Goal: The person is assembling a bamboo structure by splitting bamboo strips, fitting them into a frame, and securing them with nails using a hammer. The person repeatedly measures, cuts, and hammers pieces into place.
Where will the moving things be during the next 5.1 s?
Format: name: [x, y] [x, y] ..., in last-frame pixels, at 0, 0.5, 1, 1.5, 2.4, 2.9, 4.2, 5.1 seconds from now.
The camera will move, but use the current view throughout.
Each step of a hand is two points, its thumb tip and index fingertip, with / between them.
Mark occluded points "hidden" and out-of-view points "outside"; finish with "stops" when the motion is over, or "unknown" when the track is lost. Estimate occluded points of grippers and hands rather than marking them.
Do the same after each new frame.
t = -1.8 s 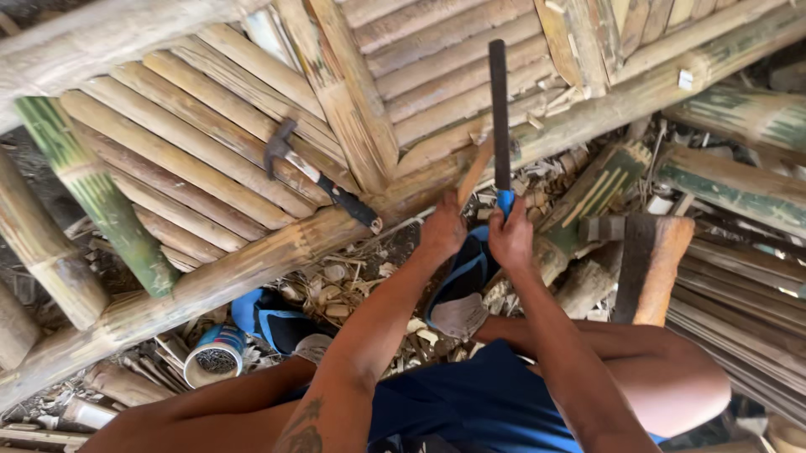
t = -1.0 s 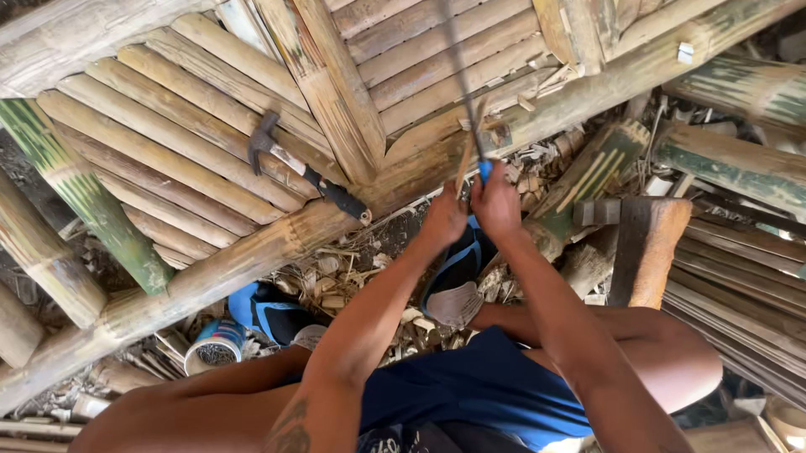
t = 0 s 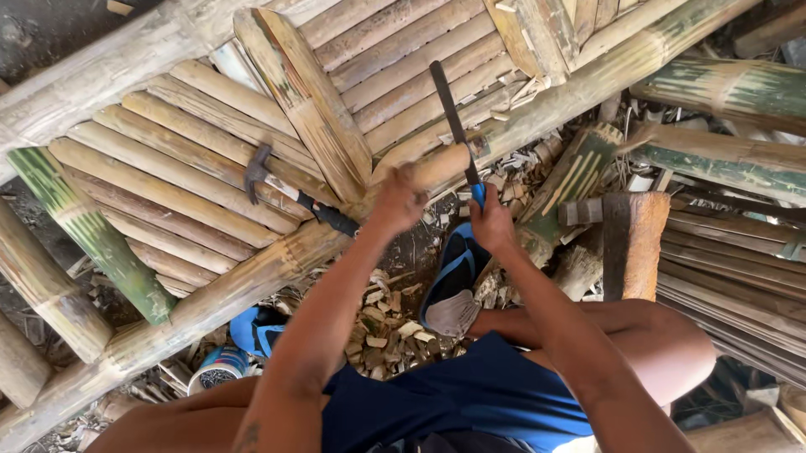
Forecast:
machete with blue handle: [458, 136] [473, 105] [486, 94] [483, 87] [456, 92] [463, 94] [423, 93] [423, 93]
short bamboo slat: [435, 170] [446, 145] [448, 141] [445, 141] [444, 144] [442, 143] [258, 96] [255, 78]
left hand: [425, 195]/[406, 169] [423, 158]/[431, 145] [431, 162]/[432, 151] [435, 158]/[435, 146] [431, 160]/[435, 150] [432, 157]/[434, 150] [219, 89]/[206, 72] [220, 82]/[203, 56]
right hand: [473, 200]/[483, 184] [485, 192]/[496, 178] [487, 176]/[487, 175] [487, 177]/[499, 165] [477, 176]/[485, 167] [478, 173]/[489, 163] [334, 131]/[332, 101] [261, 93]/[259, 69]

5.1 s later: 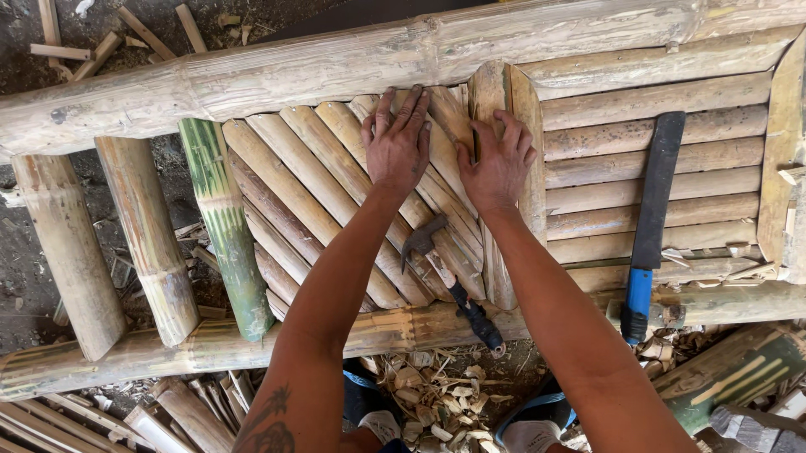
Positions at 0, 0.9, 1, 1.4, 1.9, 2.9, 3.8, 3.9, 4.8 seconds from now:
claw hammer: [448, 279] [448, 279] [448, 279] [448, 279] [438, 283] [356, 376] [523, 159] [514, 149] [510, 124]
left hand: [428, 126]/[425, 93] [430, 126]/[425, 96] [430, 125]/[425, 95] [429, 124]/[424, 94] [292, 256]/[290, 233] [289, 445]/[281, 437] [450, 85]/[446, 74] [450, 87]/[443, 75] [468, 109]/[432, 61]
right hand: [462, 150]/[474, 126] [463, 147]/[475, 125] [464, 147]/[474, 125] [464, 144]/[477, 121] [435, 298]/[444, 270] [364, 389]/[358, 362] [522, 193]/[534, 159] [517, 187]/[528, 145] [514, 170]/[523, 122]

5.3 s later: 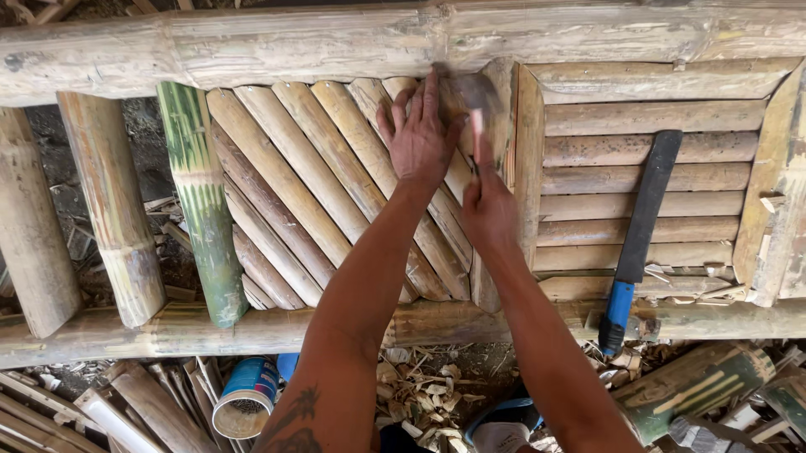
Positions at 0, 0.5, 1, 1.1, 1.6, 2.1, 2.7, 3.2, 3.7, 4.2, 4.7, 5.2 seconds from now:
claw hammer: [480, 141] [513, 146] [477, 137] [507, 140] [479, 142] [390, 294] [316, 372] [348, 365] [507, 253] [541, 208] [528, 210] [526, 188]
left hand: [468, 120]/[426, 70] [466, 119]/[424, 69] [477, 141]/[429, 78] [477, 139]/[430, 74] [477, 138]/[431, 73] [297, 304]/[295, 294] [255, 428]/[260, 420] [261, 445]/[245, 431] [403, 235]/[401, 230] [478, 142]/[478, 134] stops
right hand: [487, 186]/[504, 145] [494, 181]/[519, 145] [476, 180]/[493, 141] [488, 185]/[510, 151] [481, 177]/[501, 132] [391, 316]/[396, 281] [335, 393]/[326, 365] [365, 391]/[357, 358] [499, 275]/[513, 243] [541, 243]/[557, 204] [522, 232]/[532, 195] [526, 224]/[538, 183]

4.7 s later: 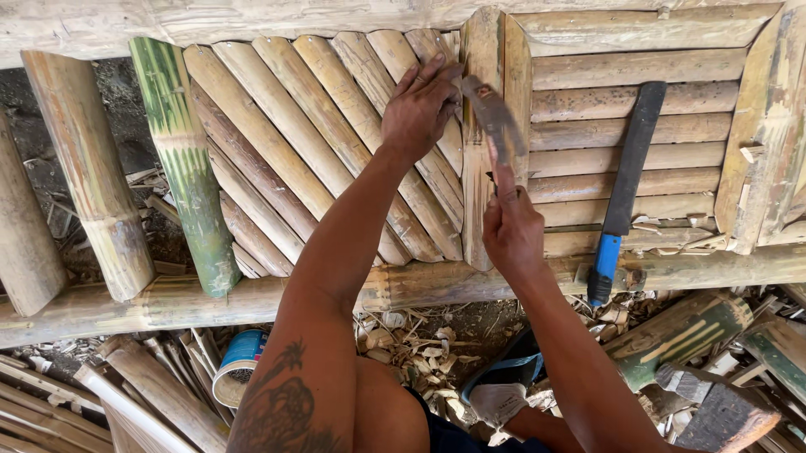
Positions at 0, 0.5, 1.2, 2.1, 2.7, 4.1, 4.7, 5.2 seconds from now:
claw hammer: [501, 170] [498, 148] [484, 155] [555, 154] hidden hidden hidden hidden
long pale bamboo strip: [132, 409] [132, 409] [132, 409] [132, 409] [132, 409] outside outside outside
left hand: [456, 107]/[451, 103] [454, 104]/[452, 100] [434, 94]/[460, 67] [420, 158]/[427, 128] [267, 356]/[266, 342] outside outside outside
right hand: [495, 194]/[504, 154] [499, 185]/[509, 141] [504, 196]/[496, 160] [545, 184]/[568, 146] [296, 366]/[276, 348] outside outside outside

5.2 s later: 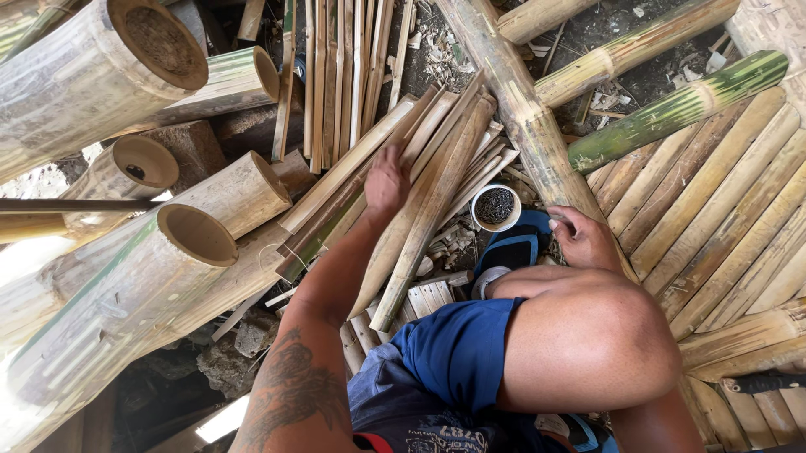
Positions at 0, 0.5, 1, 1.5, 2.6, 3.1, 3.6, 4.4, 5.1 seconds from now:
long green bamboo strip: [343, 205] [337, 203] [359, 177] [422, 137] outside outside outside outside outside
left hand: [408, 157]/[406, 144] [385, 157]/[385, 152] [378, 145]/[375, 142] [407, 118]/[402, 110] [717, 256]/[771, 264] [665, 240]/[683, 222] [653, 229]/[680, 214] [643, 219]/[664, 200] outside/[792, 288]
right hand: [549, 225]/[548, 208] [549, 223]/[548, 206] [545, 219]/[544, 201] [556, 220]/[555, 203] [726, 380]/[733, 370] [733, 395]/[781, 421] [704, 340]/[740, 340] [704, 331]/[734, 328] [786, 448]/outside

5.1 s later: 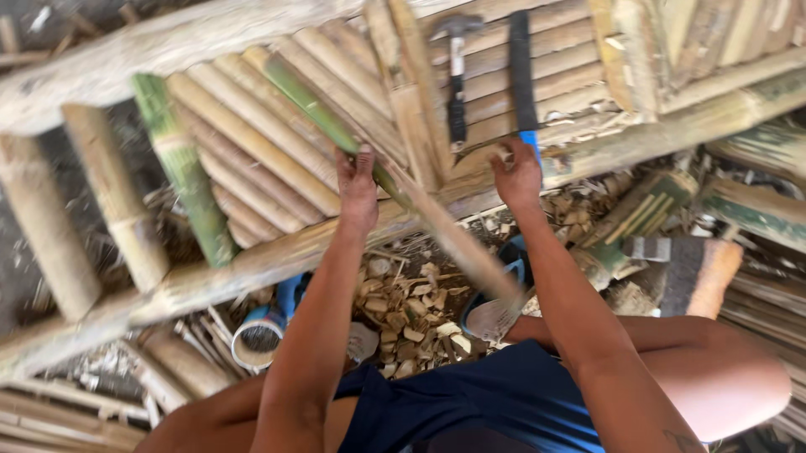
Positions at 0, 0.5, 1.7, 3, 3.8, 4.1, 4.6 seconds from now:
machete with blue handle: [523, 94] [615, 147] [675, 149] [575, 151] [610, 124] [580, 150] [547, 176]
long green bamboo strip: [384, 174] [469, 302] [474, 310] [447, 300] [456, 286] [422, 254] [392, 204]
left hand: [369, 145]/[346, 141] [537, 218]/[524, 221] [543, 212]/[527, 226] [535, 222]/[514, 214] [533, 223]/[515, 210] [518, 229]/[507, 198] [500, 199]/[492, 179]
right hand: [492, 159]/[502, 143] [575, 207]/[595, 201] [585, 221]/[603, 211] [557, 214]/[572, 210] [578, 210]/[589, 205] [561, 212]/[576, 208] [558, 218]/[573, 220]

